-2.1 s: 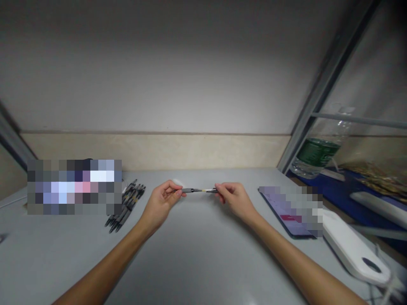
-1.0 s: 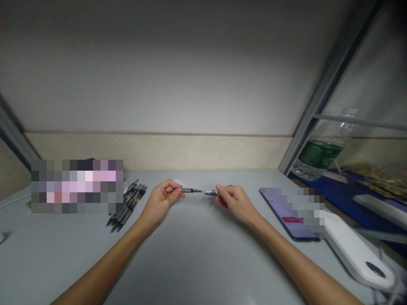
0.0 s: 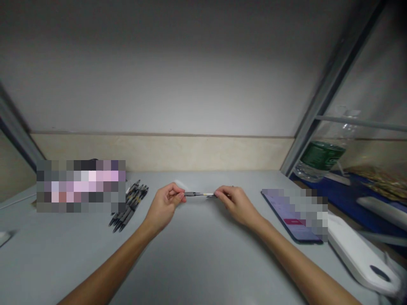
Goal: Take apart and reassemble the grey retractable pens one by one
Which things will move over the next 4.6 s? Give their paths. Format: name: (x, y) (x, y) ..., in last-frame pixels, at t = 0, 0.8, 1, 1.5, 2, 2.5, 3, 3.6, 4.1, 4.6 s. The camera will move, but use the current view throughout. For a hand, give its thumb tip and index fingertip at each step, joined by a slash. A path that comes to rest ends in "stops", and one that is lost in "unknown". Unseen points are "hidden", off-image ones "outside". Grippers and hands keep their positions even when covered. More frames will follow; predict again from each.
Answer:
grey retractable pen: (201, 195) (203, 194) (203, 195) (219, 185) (215, 179) (214, 177) (214, 178) (214, 176) (236, 172) (251, 198)
left hand: (186, 194)/(183, 196) (191, 200)/(186, 212) (189, 199)/(186, 211) (199, 206)/(198, 205) (163, 191)/(157, 186) (150, 193)/(149, 189) (144, 196)/(149, 192) (145, 195)/(154, 188) (163, 193)/(171, 183) (172, 195)/(179, 186)
right hand: (216, 193)/(217, 202) (218, 186)/(219, 197) (218, 186)/(220, 198) (227, 164)/(221, 166) (228, 147)/(228, 160) (222, 144)/(224, 157) (222, 145)/(225, 155) (223, 144)/(225, 155) (228, 158)/(225, 158) (239, 185)/(244, 188)

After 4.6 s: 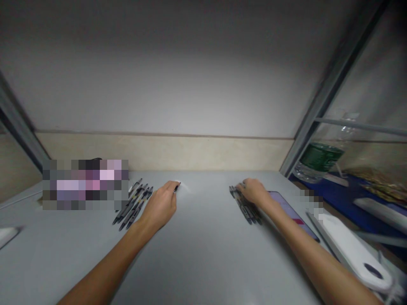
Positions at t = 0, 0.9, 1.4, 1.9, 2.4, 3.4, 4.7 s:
grey retractable pen: (169, 196) (196, 201) (197, 194) (195, 194) (195, 196) (195, 194) (189, 182)
left hand: (174, 194)/(181, 185) (197, 205)/(197, 202) (188, 196)/(189, 198) (189, 195)/(185, 206) (187, 196)/(185, 204) (186, 196)/(188, 196) (176, 180)/(175, 185)
right hand: (239, 185)/(244, 188) (201, 197)/(203, 207) (207, 192)/(210, 201) (206, 195)/(204, 193) (207, 192)/(206, 199) (209, 192)/(208, 190) (223, 184)/(222, 177)

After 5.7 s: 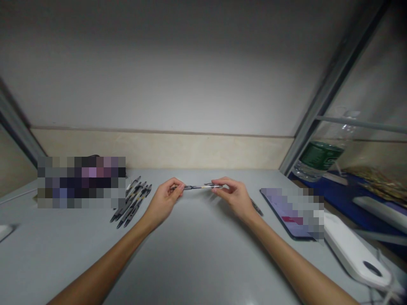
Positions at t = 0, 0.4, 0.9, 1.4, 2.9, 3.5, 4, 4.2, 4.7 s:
grey retractable pen: (197, 187) (197, 188) (196, 187) (196, 187) (201, 189) (211, 178) (203, 168) (202, 170) (198, 168)
left hand: (185, 186)/(184, 191) (185, 189)/(183, 188) (186, 189)/(183, 189) (185, 188)/(183, 188) (191, 192)/(188, 194) (168, 186)/(163, 183) (153, 189)/(151, 186) (147, 192)/(151, 186) (148, 191)/(150, 187)
right hand: (213, 190)/(211, 184) (215, 183)/(212, 194) (215, 186)/(212, 189) (213, 190)/(211, 184) (215, 181)/(219, 192) (218, 146)/(222, 158) (212, 137)/(214, 151) (209, 138)/(212, 149) (206, 133)/(209, 145)

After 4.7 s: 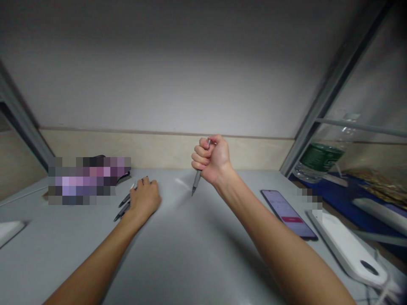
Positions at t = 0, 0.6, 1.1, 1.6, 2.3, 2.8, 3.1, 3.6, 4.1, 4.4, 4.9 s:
grey retractable pen: (201, 169) (200, 166) (200, 164) (223, 190) (237, 192) hidden hidden hidden hidden hidden hidden
grey retractable pen: hidden hidden hidden (157, 197) (164, 193) (197, 200) (194, 197) (191, 198) (198, 189) (200, 187) (198, 184)
left hand: (152, 191)/(154, 187) (153, 192)/(155, 188) (156, 193)/(160, 189) (160, 194)/(164, 188) (170, 189)/(170, 187) (197, 203)/(202, 202) (193, 200)/(192, 200) (179, 195)/(182, 200) (190, 195)/(190, 191) (184, 186)/(186, 192) (185, 184)/(184, 184)
right hand: (209, 135)/(212, 147) (209, 134)/(211, 145) (211, 128)/(209, 145) (215, 186)/(215, 189) (231, 190)/(233, 187) (206, 202)/(199, 194) (206, 193)/(208, 201) (202, 197)/(204, 211) (209, 190)/(207, 199) (215, 186)/(212, 196) (215, 186)/(210, 185)

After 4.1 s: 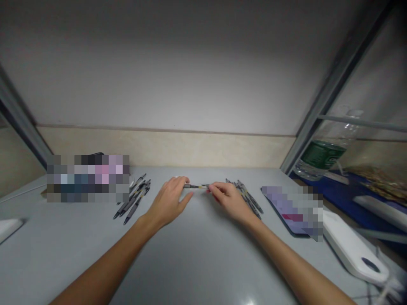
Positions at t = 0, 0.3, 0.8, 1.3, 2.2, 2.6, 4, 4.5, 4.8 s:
left hand: (191, 193)/(190, 189) (184, 184)/(186, 190) (185, 182)/(184, 182) (186, 182)/(184, 185) (186, 182)/(183, 185) (182, 176)/(179, 188) (184, 180)/(183, 183) stops
right hand: (210, 188)/(208, 197) (216, 184)/(212, 194) (216, 183)/(210, 183) (217, 181)/(217, 191) (215, 186)/(215, 183) (216, 186)/(215, 182) (217, 185)/(215, 180) (217, 181)/(215, 190) (216, 188)/(214, 187)

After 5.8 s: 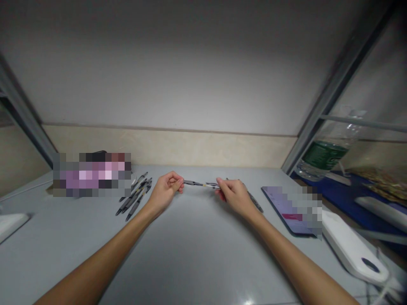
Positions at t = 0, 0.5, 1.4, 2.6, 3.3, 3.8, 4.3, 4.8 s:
grey retractable pen: (201, 184) (201, 183) (204, 185) (206, 183) (218, 179) (214, 177) (211, 171) (211, 171)
left hand: (185, 180)/(182, 183) (186, 181)/(182, 184) (190, 188)/(191, 192) (191, 190)/(196, 186) (184, 187)/(183, 184) (163, 188)/(162, 186) (155, 188)/(158, 182) (152, 187)/(158, 182)
right hand: (216, 181)/(216, 194) (214, 183)/(216, 192) (218, 177)/(221, 189) (220, 175)/(218, 187) (228, 152)/(225, 164) (218, 144)/(222, 157) (216, 139)/(219, 153) (216, 140)/(220, 151)

